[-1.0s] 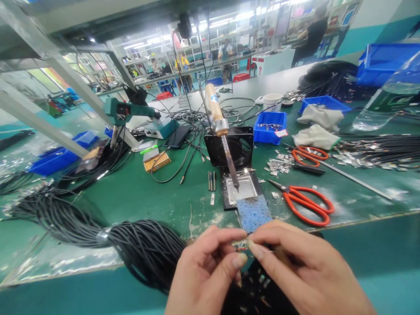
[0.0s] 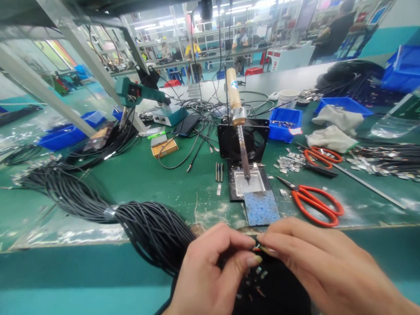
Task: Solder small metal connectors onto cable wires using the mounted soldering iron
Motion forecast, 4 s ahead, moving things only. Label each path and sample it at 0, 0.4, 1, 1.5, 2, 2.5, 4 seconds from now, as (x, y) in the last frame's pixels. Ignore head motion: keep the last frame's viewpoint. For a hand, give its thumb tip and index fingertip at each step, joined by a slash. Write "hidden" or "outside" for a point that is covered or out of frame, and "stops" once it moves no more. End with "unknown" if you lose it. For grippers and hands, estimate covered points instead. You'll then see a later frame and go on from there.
cable end with small metal connector: (257, 248) (255, 246) (254, 239) (252, 239) (253, 237) (255, 235) (262, 243)
left hand: (257, 251)/(257, 252) (252, 249)/(256, 250) (242, 244)/(252, 246) (256, 244)/(252, 239) (255, 237)/(248, 251) (257, 234)/(249, 251) (257, 239)/(253, 253)
right hand: (285, 249)/(259, 248) (289, 262)/(259, 247) (277, 241)/(260, 236) (254, 244)/(248, 245) (255, 242)/(254, 250) (263, 236)/(263, 255) (273, 239)/(267, 238)

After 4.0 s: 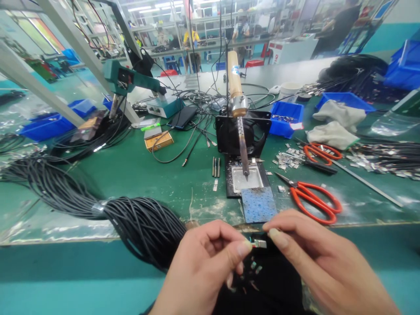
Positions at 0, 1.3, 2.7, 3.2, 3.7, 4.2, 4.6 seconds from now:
cable end with small metal connector: (259, 243) (253, 237) (250, 202) (250, 200) (248, 192) (247, 186) (247, 184)
left hand: (253, 238)/(248, 253) (254, 233)/(242, 247) (246, 198)/(240, 212) (246, 197)/(239, 212) (245, 190)/(239, 202) (245, 184)/(238, 194) (244, 182)/(237, 192)
right hand: (270, 238)/(264, 237) (257, 232)/(259, 253) unknown

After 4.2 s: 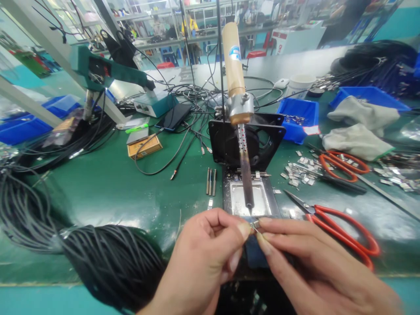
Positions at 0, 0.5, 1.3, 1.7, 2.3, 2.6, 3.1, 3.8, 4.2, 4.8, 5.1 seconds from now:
cable end with small metal connector: (255, 224) (254, 220) (254, 216) (254, 214) (254, 214) (255, 214) (256, 214) (264, 245) (282, 307) outside outside
thin solder wire: (257, 231) (256, 226) (255, 221) (255, 220) (255, 221) (256, 221) (257, 220) hidden hidden hidden hidden
left hand: (252, 221)/(242, 237) (251, 217)/(241, 233) (249, 213)/(241, 228) (250, 213)/(241, 227) (250, 213)/(240, 228) (251, 210)/(241, 226) (251, 211)/(241, 227) (260, 240)/(251, 257) outside/(274, 303) outside outside
right hand: (269, 247)/(265, 248) (267, 239)/(262, 241) (269, 235)/(264, 235) (267, 235)/(263, 235) (265, 234)/(262, 233) (267, 234)/(265, 235) (267, 232)/(264, 234) (278, 256)/(281, 260) (293, 297)/(297, 309) outside outside

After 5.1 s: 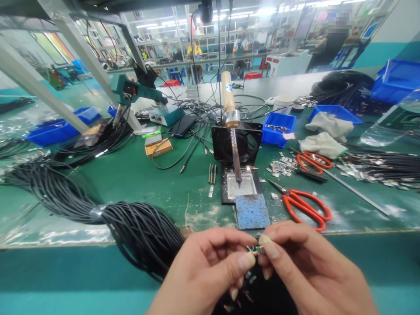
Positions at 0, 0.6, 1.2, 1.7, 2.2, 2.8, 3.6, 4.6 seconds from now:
cable end with small metal connector: (259, 250) (258, 251) (259, 253) (259, 254) (261, 255) (253, 259) (251, 258) (249, 252)
left hand: (261, 255)/(259, 246) (260, 257)/(256, 254) (260, 256)/(256, 250) (262, 259)/(256, 256) (261, 257)/(253, 260) (255, 259)/(253, 266) (249, 255)/(250, 261) (253, 251)/(247, 255)
right hand: (266, 246)/(268, 249) (265, 246)/(266, 250) (265, 247)/(267, 251) (265, 248)/(267, 252) (271, 247)/(273, 251) (262, 258)/(250, 262) (274, 264)/(255, 261) (279, 260)/(254, 249)

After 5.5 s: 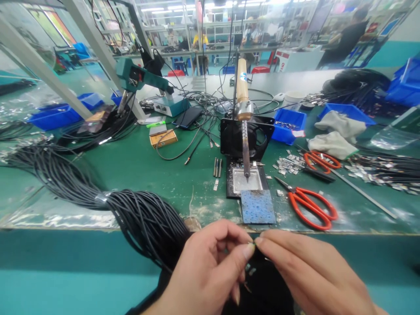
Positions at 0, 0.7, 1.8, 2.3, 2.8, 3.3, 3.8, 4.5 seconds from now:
cable end with small metal connector: (254, 244) (256, 241) (256, 246) (255, 246) (254, 244) (254, 241) (255, 241) (257, 214)
left hand: (260, 243)/(254, 249) (259, 243)/(251, 250) (258, 247)/(259, 268) (256, 248)/(256, 272) (257, 245)/(253, 272) (258, 243)/(254, 266) (257, 242)/(253, 266) (254, 219)/(250, 239)
right hand: (290, 269)/(256, 248) (261, 240)/(253, 245) (260, 246)/(259, 262) (258, 243)/(258, 259) (255, 242)/(257, 256) (254, 239)/(256, 254) (255, 237)/(255, 253) (270, 224)/(271, 225)

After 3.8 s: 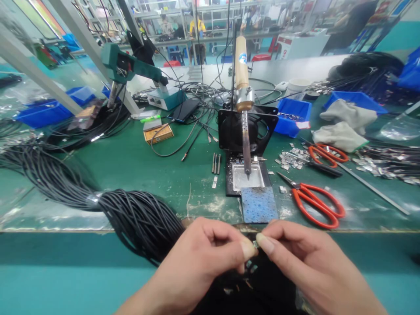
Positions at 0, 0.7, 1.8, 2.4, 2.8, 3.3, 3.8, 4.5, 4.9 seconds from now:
cable end with small metal connector: (256, 245) (258, 216) (250, 186) (250, 185) (249, 184) (248, 181) (248, 178) stops
thin solder wire: hidden (267, 216) (251, 192) (251, 191) (250, 190) (249, 187) (248, 184) stops
left hand: (259, 247)/(255, 273) (256, 221)/(251, 244) (249, 191)/(248, 203) (247, 191)/(247, 201) (247, 190)/(247, 200) (245, 188)/(244, 196) (244, 185)/(244, 194) (244, 184)/(244, 194) (245, 184)/(247, 191)
right hand: (257, 241)/(256, 257) (273, 226)/(275, 228) (260, 201)/(258, 197) (259, 199)/(257, 197) (258, 198)/(255, 194) (257, 194)/(254, 191) (257, 192)/(253, 190) stops

